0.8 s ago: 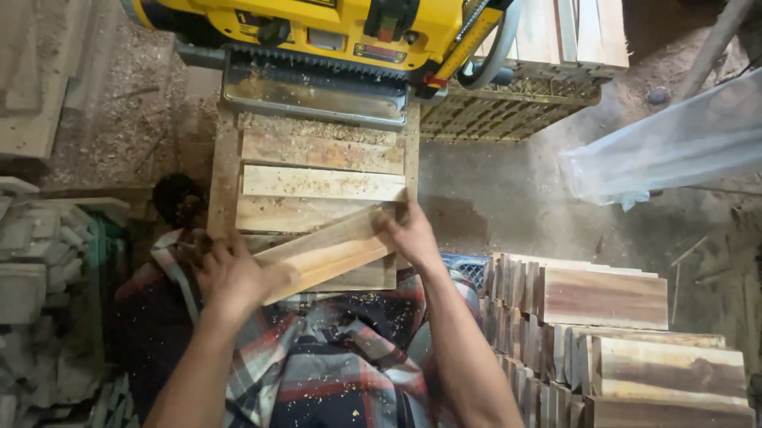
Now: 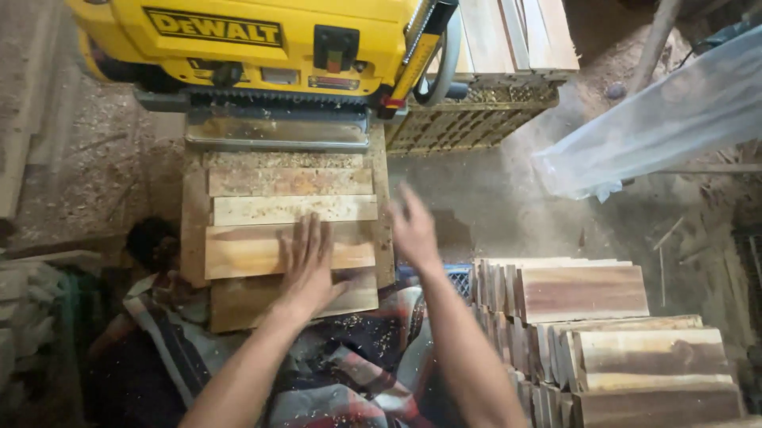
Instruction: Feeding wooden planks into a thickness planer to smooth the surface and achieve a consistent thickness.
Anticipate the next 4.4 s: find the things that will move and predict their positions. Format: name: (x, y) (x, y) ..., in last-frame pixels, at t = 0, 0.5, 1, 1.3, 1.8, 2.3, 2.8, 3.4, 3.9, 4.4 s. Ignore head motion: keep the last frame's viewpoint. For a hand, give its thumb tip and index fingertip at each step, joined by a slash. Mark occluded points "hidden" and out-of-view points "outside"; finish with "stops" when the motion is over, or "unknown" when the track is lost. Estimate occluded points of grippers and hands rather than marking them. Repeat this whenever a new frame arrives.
planer crank wheel: (439, 59) (438, 59) (444, 58) (439, 77) (424, 85) (430, 88) (427, 92) (431, 93) (428, 87) hidden
left hand: (351, 289)/(328, 221) (373, 267)/(338, 204) (370, 259)/(340, 200) (371, 259)/(339, 199) (386, 222)/(354, 175) (386, 216)/(357, 167) (385, 213)/(356, 163) (388, 211)/(358, 165) (387, 212)/(358, 161) (387, 218)/(363, 162)
right hand: (388, 207)/(398, 186) (451, 45)/(439, 61) (459, 44)/(461, 44) (431, 113)/(440, 98) (449, 63)/(436, 75) (452, 73)/(444, 65) (449, 76)/(447, 62) (449, 77)/(447, 66) (444, 71)/(449, 63) (425, 245)/(427, 235)

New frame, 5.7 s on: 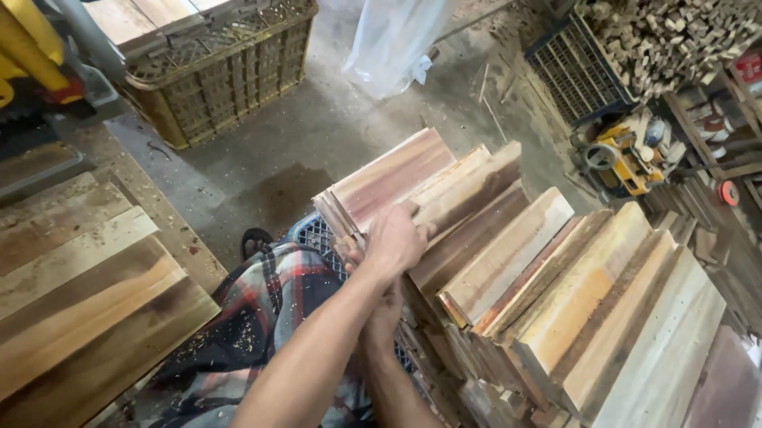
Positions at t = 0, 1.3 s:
plank with dark streak and knot: (458, 200) (58, 247)
left hand: (438, 244)/(426, 225) (106, 322)/(97, 315)
right hand: (393, 270)/(391, 248) (132, 302)/(148, 264)

